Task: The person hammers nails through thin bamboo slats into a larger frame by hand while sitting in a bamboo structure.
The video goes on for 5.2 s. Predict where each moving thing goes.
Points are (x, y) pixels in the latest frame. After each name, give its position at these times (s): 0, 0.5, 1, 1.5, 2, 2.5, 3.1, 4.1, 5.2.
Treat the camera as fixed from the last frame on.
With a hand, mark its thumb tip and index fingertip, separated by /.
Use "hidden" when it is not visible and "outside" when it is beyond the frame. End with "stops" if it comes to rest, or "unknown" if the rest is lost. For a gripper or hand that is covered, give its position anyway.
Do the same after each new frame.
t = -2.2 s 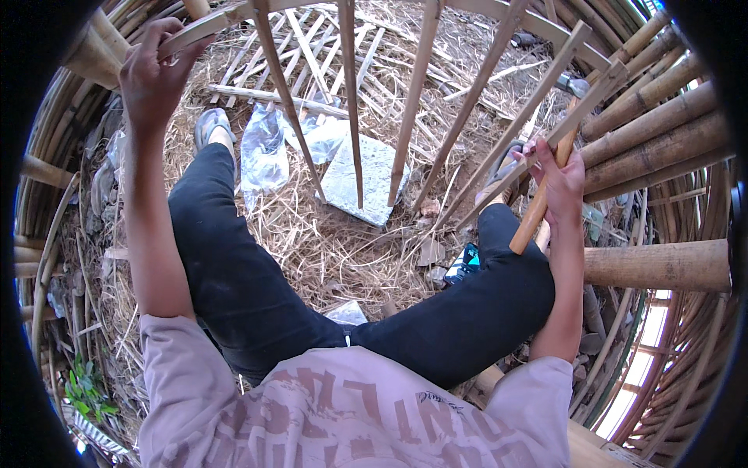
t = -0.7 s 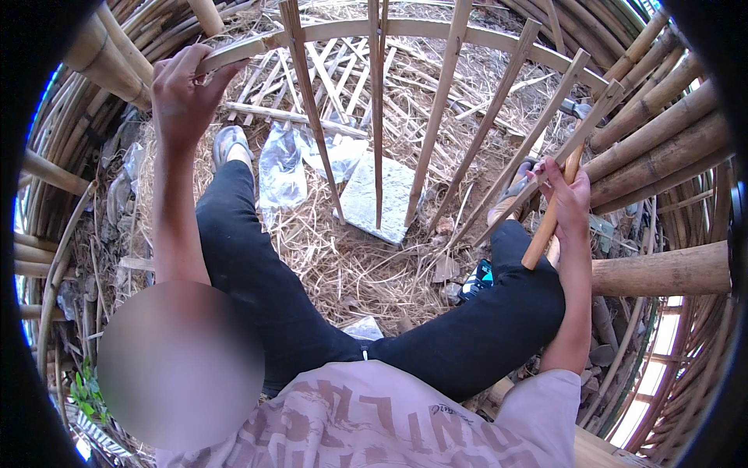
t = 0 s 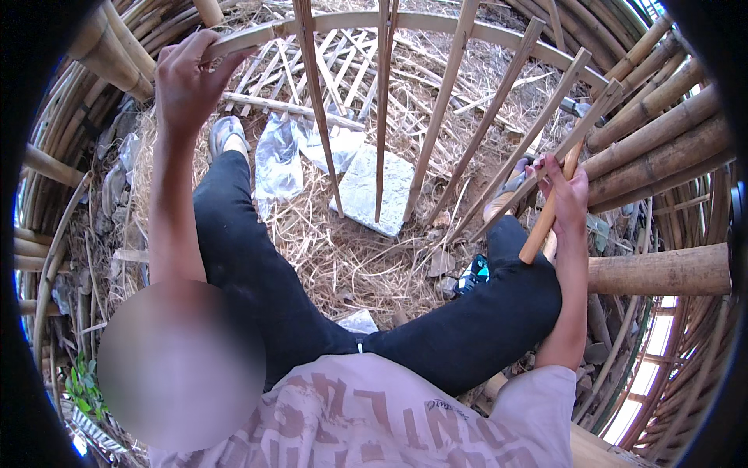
bamboo slat frame: (451, 103) (450, 105) (449, 106) (449, 104) (451, 104) (458, 106) (478, 120) (471, 129) (495, 63)
wooden-handled hammer: (560, 187) (558, 188) (558, 188) (558, 186) (559, 186) (559, 187) (568, 194) (580, 188) (596, 208)
left hand: (247, 48)/(219, 42) (243, 48)/(218, 39) (244, 50)/(218, 41) (242, 47)/(222, 39) (243, 48)/(221, 39) (259, 52)/(232, 47) (276, 63)/(275, 25) (319, 106)/(295, 95) (288, 1)/outside
right hand: (547, 154)/(552, 157) (547, 153)/(547, 156) (547, 152)/(546, 155) (547, 153)/(547, 155) (546, 153)/(550, 156) (548, 152)/(550, 155) (555, 167)/(557, 165) (567, 165)/(576, 170) (598, 175)/(601, 185)

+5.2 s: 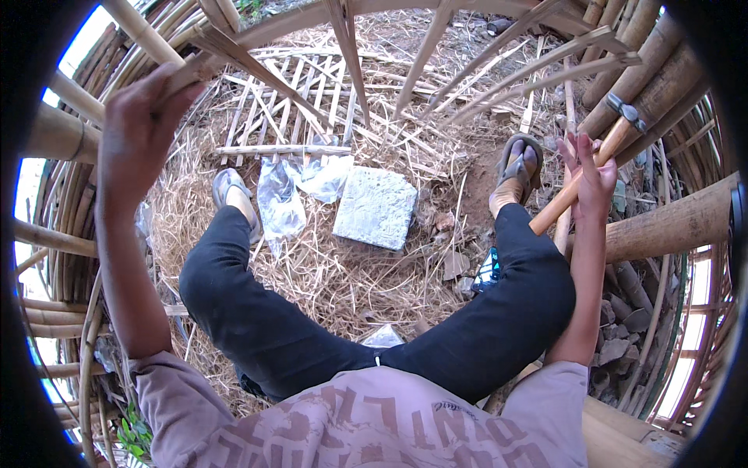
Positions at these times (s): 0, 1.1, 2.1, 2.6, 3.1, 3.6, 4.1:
bamboo slat frame: (409, 58) (412, 140) (404, 158) (405, 159) (408, 163) stops
wooden-handled hammer: (588, 171) (584, 184) (560, 177) (411, 256) stops
left hand: (197, 88)/(196, 74) (341, 196)/(337, 196) (365, 207)/(351, 188) stops
right hand: (579, 135)/(587, 144) (582, 156)/(579, 168) (554, 158)/(552, 177) (406, 243)/(402, 248) stops

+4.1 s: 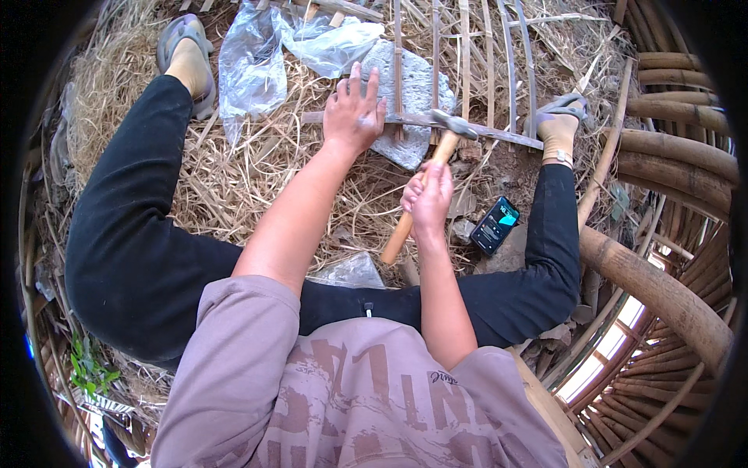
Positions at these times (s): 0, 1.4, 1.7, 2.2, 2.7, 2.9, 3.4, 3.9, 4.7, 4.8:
wooden-handled hammer: (429, 179) (419, 176) (411, 173) (420, 177) (430, 171) (419, 171) (412, 171) (424, 170) (413, 175) (418, 172)
right hand: (434, 163)/(423, 169) (405, 168)/(407, 173) (406, 169)/(406, 175) (407, 169)/(409, 172) (416, 163)/(419, 167) (409, 166)/(415, 170) (403, 167)/(411, 170) (416, 166)/(421, 168) (401, 170)/(411, 173) (403, 171)/(413, 174)

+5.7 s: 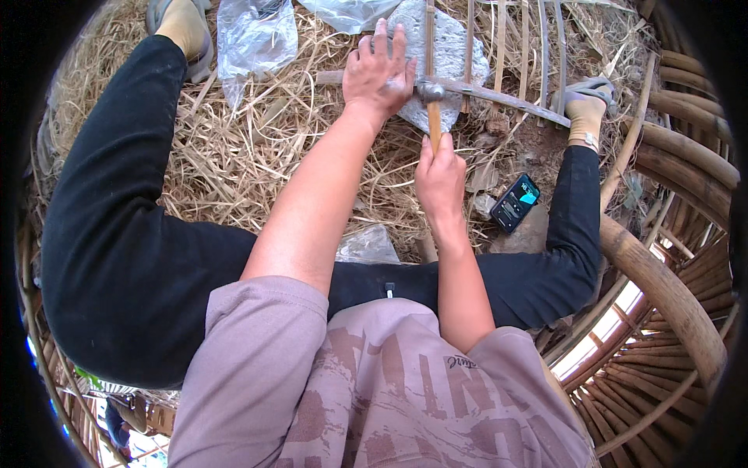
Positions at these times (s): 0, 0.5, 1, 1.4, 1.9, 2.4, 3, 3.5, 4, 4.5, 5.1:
bamboo slat frame: (496, 53) (493, 55) (496, 53) (499, 36) (576, 15) hidden hidden hidden (627, 23) (637, 21) hidden
wooden-handled hammer: (437, 143) (452, 141) (460, 141) (598, 269) (621, 322) hidden (691, 138) (708, 171) (702, 163) (694, 158) (683, 125)
left hand: (412, 59)/(398, 26) (408, 59)/(397, 26) (412, 61)/(399, 27) (405, 91)/(392, 58) (473, 23)/(430, 8) unknown
right hand: (434, 136)/(439, 144) (439, 136)/(445, 143) (449, 140)/(452, 149) (601, 258)/(581, 254) (632, 316)/(613, 308) unknown

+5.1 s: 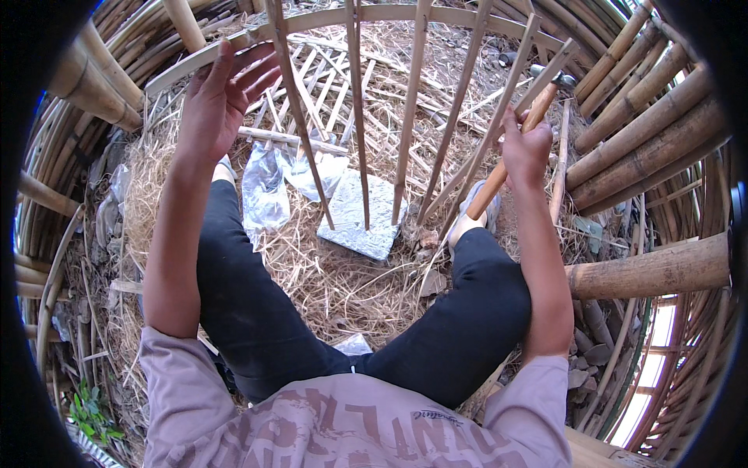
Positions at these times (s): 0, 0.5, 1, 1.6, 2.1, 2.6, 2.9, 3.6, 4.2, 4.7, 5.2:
bamboo slat frame: (409, 105) (381, 113) (361, 133) (375, 130) (369, 127) (372, 141) stops
wooden-handled hammer: (518, 143) (514, 140) (498, 145) (499, 161) (491, 151) (491, 152) (494, 155) (497, 160) stops
left hand: (219, 50)/(249, 44) (176, 57)/(208, 45) (159, 66)/(186, 56) (158, 72)/(182, 64) (163, 69)/(191, 63) (215, 64)/(241, 67) (221, 67)/(243, 70) (215, 72)/(242, 68) (218, 70)/(242, 69) (233, 75)/(252, 66) (231, 70)/(253, 69)
right hand: (504, 108)/(519, 116) (486, 104)/(500, 114) (466, 108)/(478, 116) (490, 109)/(488, 125) (450, 112)/(480, 121) (451, 112)/(481, 124) (454, 113)/(486, 127) (463, 114)/(483, 132) (463, 116)/(484, 127) (471, 116)/(487, 127) (472, 114)/(486, 125)

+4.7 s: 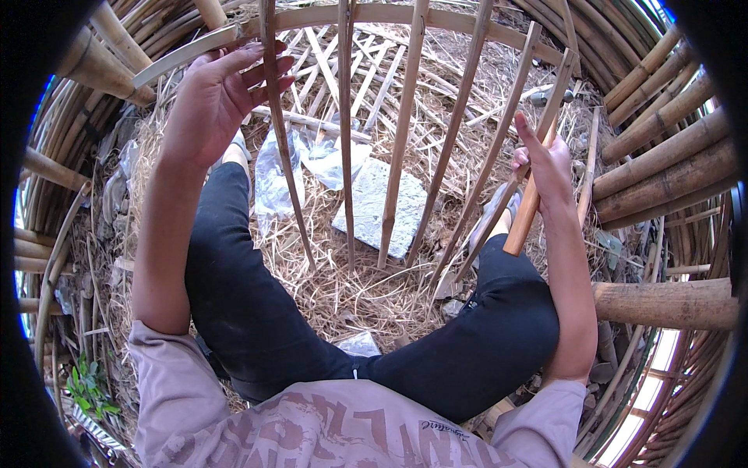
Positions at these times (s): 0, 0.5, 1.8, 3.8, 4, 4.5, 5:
left hand: (245, 46)/(269, 37) (243, 41)/(270, 40) (247, 47)/(273, 44) (212, 33)/(272, 25) stops

